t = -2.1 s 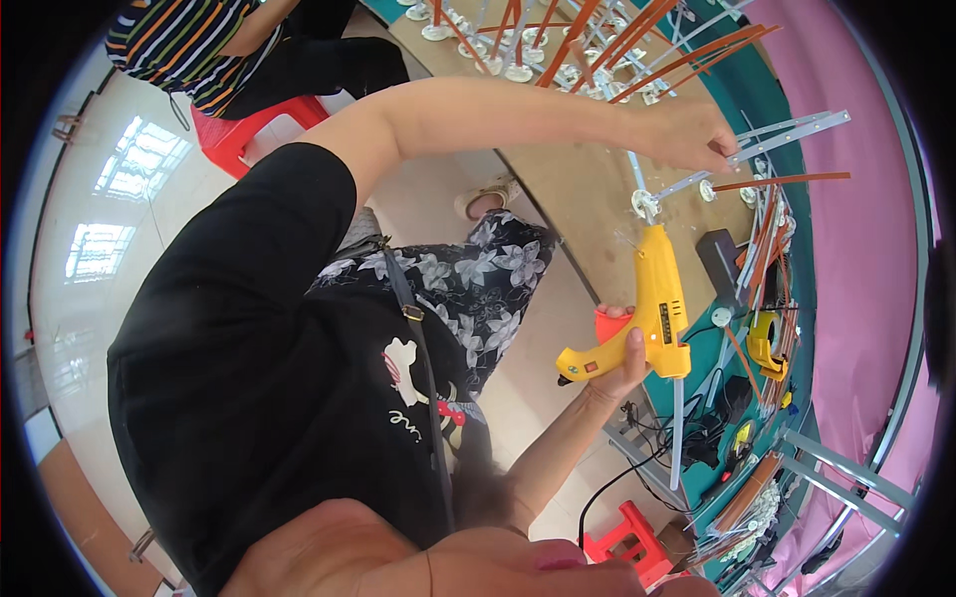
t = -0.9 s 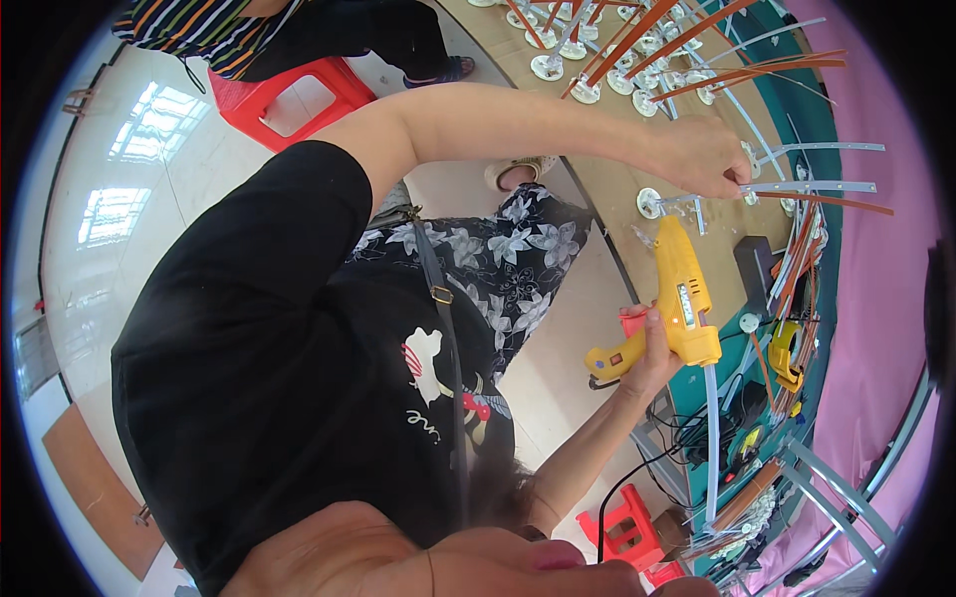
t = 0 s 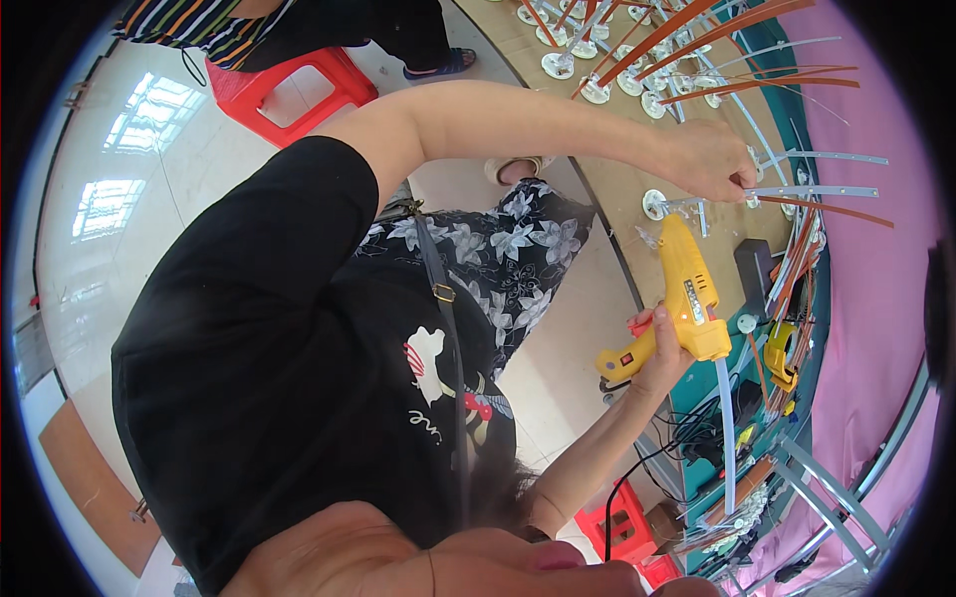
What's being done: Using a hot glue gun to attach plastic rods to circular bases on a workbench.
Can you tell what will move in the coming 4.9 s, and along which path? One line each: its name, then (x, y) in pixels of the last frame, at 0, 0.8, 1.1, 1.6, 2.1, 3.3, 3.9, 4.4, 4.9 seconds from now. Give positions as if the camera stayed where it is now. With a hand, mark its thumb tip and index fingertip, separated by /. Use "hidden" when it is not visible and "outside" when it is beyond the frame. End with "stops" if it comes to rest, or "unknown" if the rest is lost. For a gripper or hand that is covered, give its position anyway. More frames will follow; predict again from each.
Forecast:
yellow hot glue gun: (687, 296) (696, 308) (687, 307) (676, 293) (678, 287) (684, 287) (717, 314) (709, 314) (708, 315)
brown and silver rod on round white base: (768, 191) (769, 207) (772, 201) (761, 169) (759, 168) (756, 170) (766, 174) (754, 162) (799, 130)
left hand: (739, 202)/(737, 195) (739, 209)/(743, 205) (736, 213)/(740, 206) (728, 188)/(725, 177) (727, 187)/(719, 176) (725, 189)/(724, 184) (697, 199)/(717, 186) (632, 192)/(647, 177) (693, 190)/(699, 170)
right hand: (660, 307)/(689, 297) (670, 316)/(688, 306) (664, 316)/(682, 307) (650, 302)/(666, 294) (651, 297)/(677, 286) (659, 295)/(689, 286) (703, 324)/(693, 309) (699, 327)/(690, 309) (701, 332)/(692, 313)

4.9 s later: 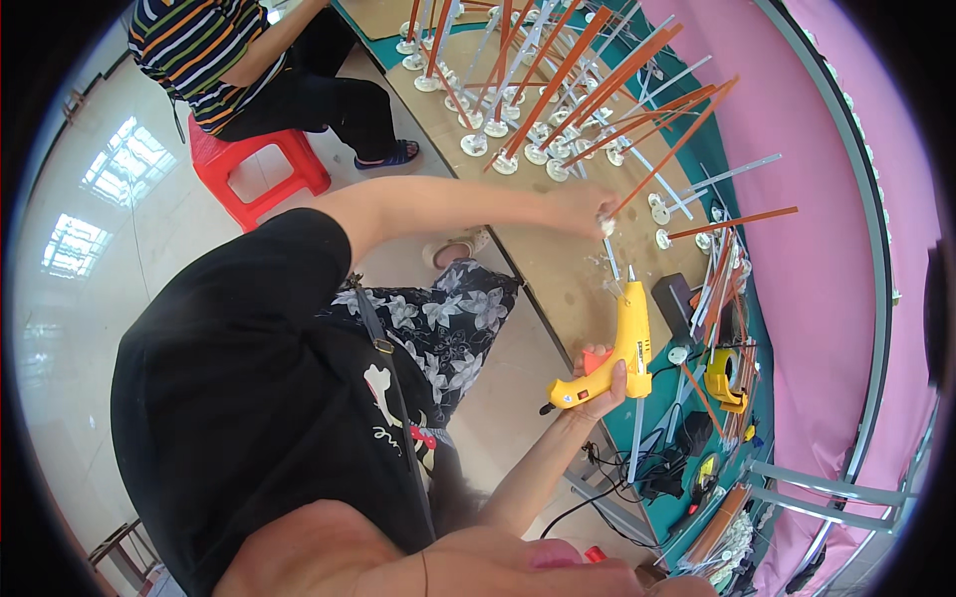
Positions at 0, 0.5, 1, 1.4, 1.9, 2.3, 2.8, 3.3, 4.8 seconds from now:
yellow hot glue gun: (629, 346) (626, 348) (627, 351) (625, 346) (625, 354) (621, 355) (623, 356) (596, 341) (598, 328)
brown and silver rod on round white base: (672, 152) (661, 112) (675, 126) (674, 134) stops
brown and silver rod on round white base: (720, 178) (720, 178) (720, 178) (720, 178) (724, 184) (736, 171) (697, 190) (662, 214) (657, 217)
left hand: (599, 238)/(603, 220) (605, 178)/(603, 165) (601, 179)/(601, 161) (674, 202)/(686, 179) (696, 198)/(692, 189) (702, 189)/(698, 184) (650, 230)/(648, 222) (607, 248)/(603, 241) (608, 249)/(606, 245)
right hand: (624, 363)/(613, 348) (618, 366)/(607, 348) (618, 367)/(607, 350) (617, 367)/(606, 349) (616, 375)/(605, 356) (611, 377)/(601, 358) (609, 378)/(604, 358) (571, 351)/(585, 342) (578, 336)/(595, 332)

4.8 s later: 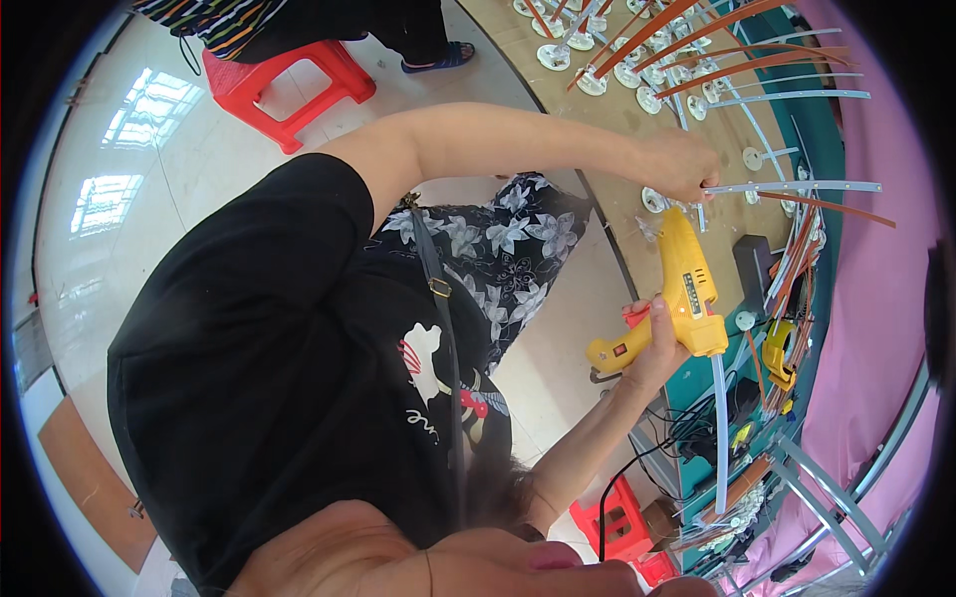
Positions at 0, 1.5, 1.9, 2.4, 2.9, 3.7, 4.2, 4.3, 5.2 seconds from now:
yellow hot glue gun: (683, 291) (692, 305) (678, 291) (672, 286) (671, 278) (672, 274) (675, 279) (675, 276) (679, 272)
brown and silver rod on round white base: (768, 187) (768, 188) (760, 165) (761, 177) (758, 172) (755, 166) stops
left hand: (702, 200)/(699, 194) (689, 203)/(694, 199) (676, 185)/(679, 181) (674, 180)/(686, 183) (673, 180)/(683, 179) stops
right hand: (661, 298)/(678, 293) (667, 314)/(681, 303) (652, 301)/(677, 292) (643, 300)/(661, 290) (641, 291)/(654, 283) (646, 286)/(665, 277) (650, 291)/(666, 282) (648, 291)/(664, 281) (657, 286)/(665, 277)

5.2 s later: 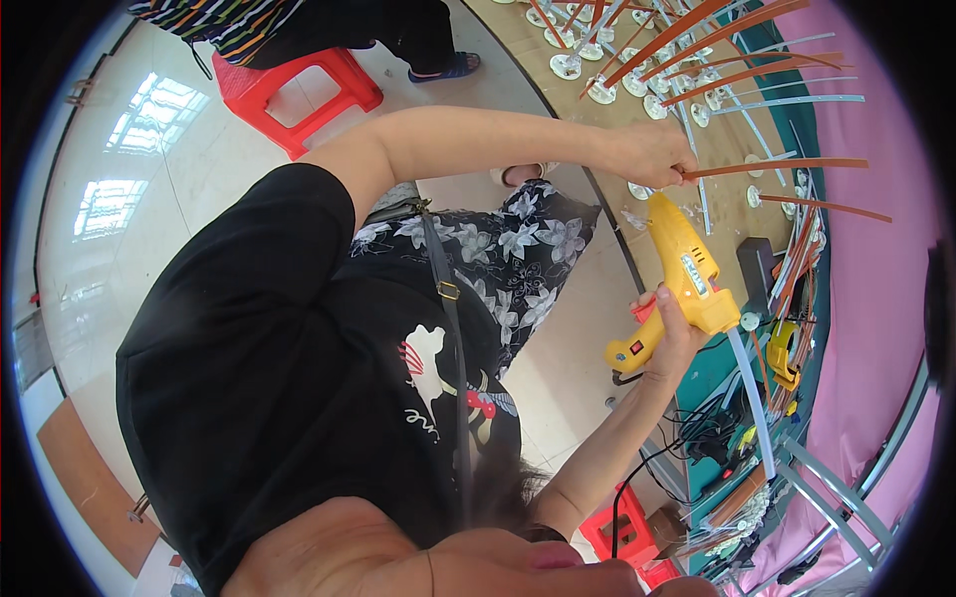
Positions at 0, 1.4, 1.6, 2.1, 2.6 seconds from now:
yellow hot glue gun: (687, 273) (703, 303) stops
brown and silver rod on round white base: (756, 166) (747, 160) (744, 158) (739, 80) (739, 75)
left hand: (675, 180)/(685, 184) (628, 197)/(652, 181) (632, 200)/(645, 184) (639, 135)/(647, 112) (640, 128)/(639, 102)
right hand: (667, 286)/(674, 278) (693, 315)/(680, 304) stops

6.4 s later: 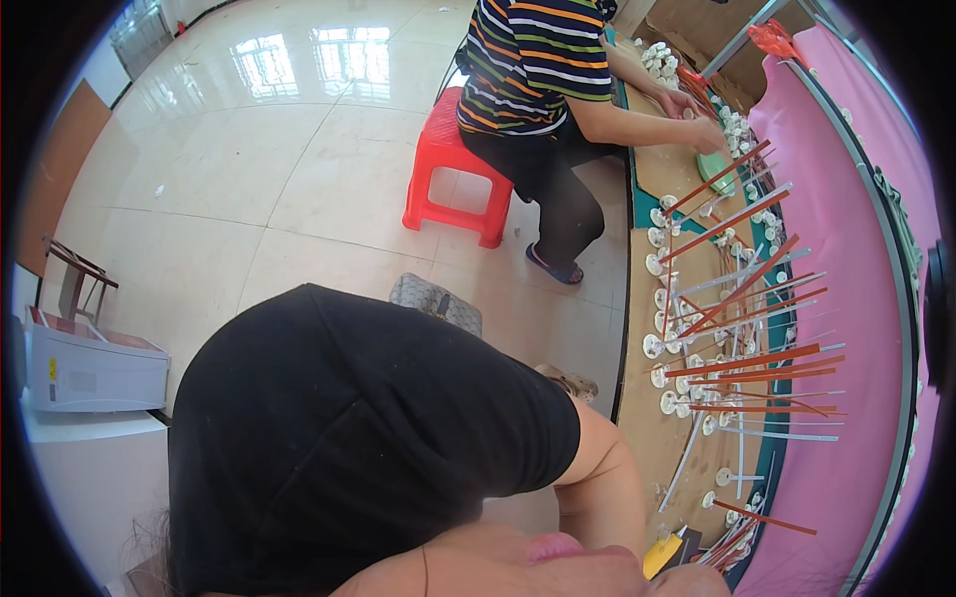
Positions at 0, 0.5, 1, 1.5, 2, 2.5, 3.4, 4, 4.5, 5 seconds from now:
yellow hot glue gun: hidden hidden (634, 574) (629, 574) (631, 575) (628, 579) (609, 546) (617, 542) (623, 540) (626, 538)
brown and silver rod on round white base: (762, 518) (762, 518) (762, 518) (762, 518) (764, 512) (769, 517) (725, 489) stops
left hand: outside outside (644, 542)/(632, 547) (738, 520)/(742, 511) (744, 516)/(757, 504) (744, 516)/(744, 510) (689, 485)/(688, 479) stops

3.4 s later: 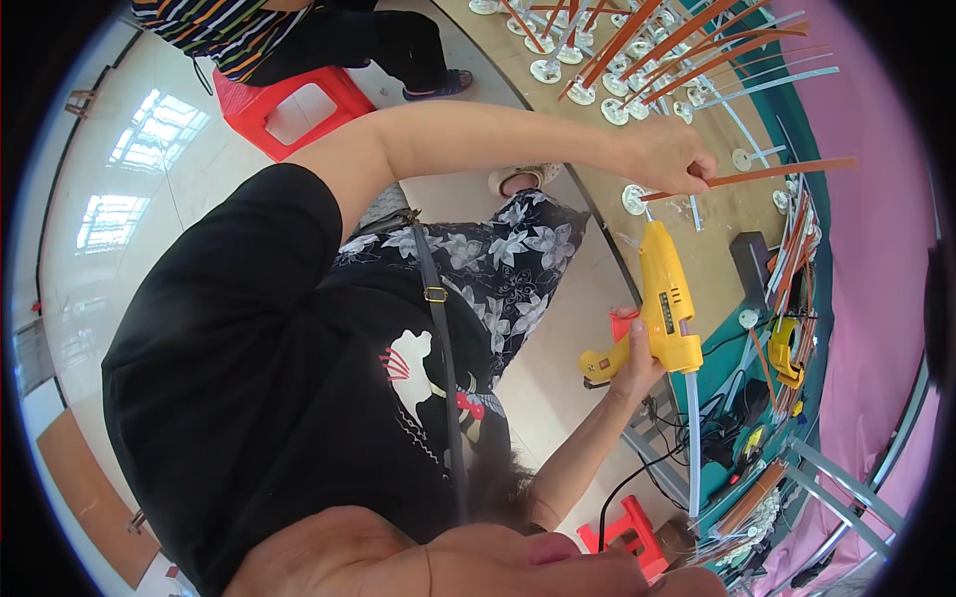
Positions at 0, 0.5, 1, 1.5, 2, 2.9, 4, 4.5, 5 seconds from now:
yellow hot glue gun: (665, 306) (669, 297) (674, 291) (675, 289) (676, 293) (679, 285) (684, 316) (680, 318) (675, 315)
left hand: (700, 191)/(697, 184) (699, 199)/(697, 192) (699, 197)/(701, 193) (699, 197)/(701, 193) (698, 198)/(699, 195) (694, 193)/(695, 189) (702, 204)/(702, 194) (704, 204)/(712, 199) (703, 208)/(711, 204)
right hand: (636, 319)/(658, 305) (641, 310)/(661, 299) (650, 304)/(671, 294) (652, 302)/(669, 293) (656, 305)/(673, 297) (661, 301)/(674, 292) (663, 329)/(678, 316) (651, 327)/(669, 318) (642, 324)/(662, 315)

